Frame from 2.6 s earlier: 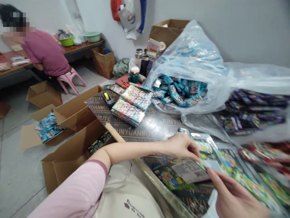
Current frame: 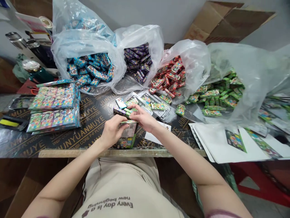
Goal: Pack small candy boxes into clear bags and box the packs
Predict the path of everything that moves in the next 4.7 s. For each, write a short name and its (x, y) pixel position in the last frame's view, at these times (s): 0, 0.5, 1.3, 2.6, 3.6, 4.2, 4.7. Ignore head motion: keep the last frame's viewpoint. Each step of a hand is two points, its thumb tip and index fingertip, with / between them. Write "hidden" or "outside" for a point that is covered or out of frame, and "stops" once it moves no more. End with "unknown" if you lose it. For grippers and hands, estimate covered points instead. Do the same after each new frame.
clear bag with printed card: (127, 134) (110, 126) (124, 130) (116, 132) (114, 133) (53, 119) (53, 117)
left hand: (126, 123)/(128, 121) (113, 135)/(121, 126) (123, 119)/(122, 115) (118, 124)/(121, 123) (118, 123)/(115, 124) (61, 130)/(66, 121) (95, 127)/(95, 121)
right hand: (130, 117)/(130, 107) (168, 124)/(168, 125) (166, 125)/(165, 127) (130, 116)/(132, 115) (116, 120)/(118, 110) (153, 119)/(157, 117) (154, 124)/(159, 120)

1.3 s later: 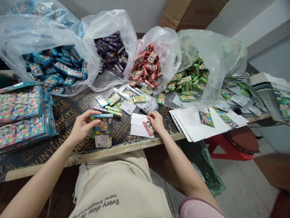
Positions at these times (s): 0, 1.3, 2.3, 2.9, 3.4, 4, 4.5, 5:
clear bag with printed card: (103, 130) (93, 135) (91, 135) (8, 135) (13, 131) stops
white sticker sheet: (141, 125) (141, 125) (141, 125) (141, 125) (137, 123) (138, 133) (138, 123) (122, 140)
red candy box: (149, 127) (149, 127) (149, 127) (149, 127) (147, 129) (152, 129) (158, 130) (158, 130)
left hand: (100, 119)/(99, 114) (94, 125)/(97, 124) (94, 124)/(90, 126) (21, 145)/(23, 135) (69, 133)/(70, 127) (134, 136)/(132, 131) (130, 129)/(129, 130) (122, 137)/(118, 139)
right hand: (148, 117)/(148, 118) (104, 115)/(107, 113) (90, 121)/(91, 110) (135, 112)/(139, 110) (137, 118)/(142, 113) (142, 128)/(140, 117) (140, 127)/(145, 118) (130, 130)/(136, 113)

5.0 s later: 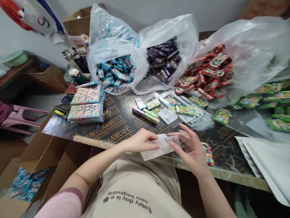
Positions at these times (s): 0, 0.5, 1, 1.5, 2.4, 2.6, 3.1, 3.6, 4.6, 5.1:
white sticker sheet: (159, 147) (170, 130) (166, 136) (166, 137) (177, 149) stops
red candy box: (208, 154) (208, 154) (208, 154) (208, 154) (180, 141) stops
clear bag with printed card: (164, 113) (164, 113) (164, 113) (164, 113) (164, 113) (164, 113) (163, 103) (138, 112) (136, 141) (133, 135)
left hand: (159, 144)/(154, 144) (154, 132)/(150, 126) (151, 129)/(150, 128) (153, 132)/(148, 131) (166, 132)/(165, 131) (150, 122)/(150, 112) (151, 114)/(154, 103) (141, 104)/(148, 103) (139, 132)/(145, 135) (133, 125)/(131, 132)
right hand: (170, 141)/(181, 124) (176, 132)/(180, 131) (171, 136)/(170, 134) (175, 136)/(174, 141) (178, 145)/(181, 135) (173, 138)/(180, 128) (170, 110)/(170, 106) (140, 116)/(138, 113) (140, 125)/(140, 124) (137, 131)/(136, 124)

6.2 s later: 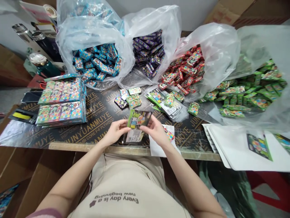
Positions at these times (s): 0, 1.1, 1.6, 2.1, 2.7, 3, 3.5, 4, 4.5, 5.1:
clear bag with printed card: (137, 125) (135, 134) (134, 135) (133, 135) (117, 127) (111, 126) (112, 126) (100, 129) (110, 128) (109, 127)
blue candy box: (124, 94) (124, 94) (124, 94) (124, 94) (124, 94) (124, 94) (124, 91) (124, 121) (135, 121) (132, 126)
left hand: (133, 129)/(133, 123) (133, 127)/(133, 125) (134, 125)/(131, 124) (132, 130)/(134, 131) (108, 124)/(102, 115) (131, 136)/(128, 117) (127, 131)/(124, 116) (121, 119)/(120, 117) (125, 125)/(123, 116) (121, 134)/(121, 112)
right hand: (139, 127)/(140, 119) (143, 125)/(140, 122) (141, 128)/(139, 127) (145, 130)/(143, 126) (126, 124)/(125, 119) (124, 97)/(120, 90) (121, 99)/(116, 86) (122, 131)/(116, 109) (136, 129)/(140, 108) (134, 134)/(130, 119)

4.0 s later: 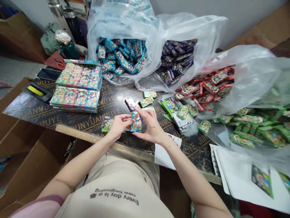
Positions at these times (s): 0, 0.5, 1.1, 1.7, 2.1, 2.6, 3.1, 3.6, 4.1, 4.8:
clear bag with printed card: (113, 124) (121, 125) (120, 124) (117, 125) (114, 126) (110, 124) (117, 126) (122, 127) (121, 127) (117, 125)
blue candy box: (137, 121) (149, 125) (142, 128) hidden hidden hidden hidden hidden hidden hidden
purple candy box: (131, 104) (131, 104) (131, 104) (131, 104) (130, 102) (143, 130) (140, 129) hidden hidden hidden
left hand: (137, 119)/(134, 116) (136, 126)/(135, 116) (129, 133)/(136, 112) (127, 133)/(131, 110) (125, 135)/(129, 115) (120, 132)/(125, 114) (126, 135)/(134, 114) (130, 135)/(137, 113) (129, 135)/(137, 114) (127, 133)/(132, 111)
right hand: (134, 132)/(136, 108) (149, 133)/(158, 113) (143, 137)/(143, 121) (138, 123)/(139, 109) (133, 105)/(132, 100) (143, 133)/(140, 118) (141, 137)/(141, 119) (141, 134)/(142, 118) (183, 93)/(183, 87) (152, 118)/(152, 114)

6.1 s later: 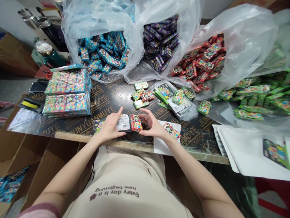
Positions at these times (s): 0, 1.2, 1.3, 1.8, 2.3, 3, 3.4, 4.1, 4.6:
clear bag with printed card: (112, 125) (114, 126) (114, 125) (113, 125) (112, 124) (134, 121) (138, 125) (140, 126) (143, 128)
green candy box: (141, 104) (138, 104) (138, 102) (140, 109) (140, 113) (138, 105) hidden hidden hidden
left hand: (124, 132)/(122, 106) (124, 132)/(133, 119) (124, 132)/(133, 122) (124, 132)/(131, 117) (124, 130)/(126, 108) (137, 110)/(130, 99) (134, 107)/(132, 106) (140, 110)/(137, 108) (144, 115)/(141, 117)
right hand: (139, 133)/(140, 110) (140, 107)/(138, 101) (141, 105)/(138, 102) (141, 107)/(138, 100) (140, 121)/(138, 104) (148, 102)/(150, 94) (150, 103)/(152, 98) (149, 108)/(149, 110) (156, 117)/(151, 115)

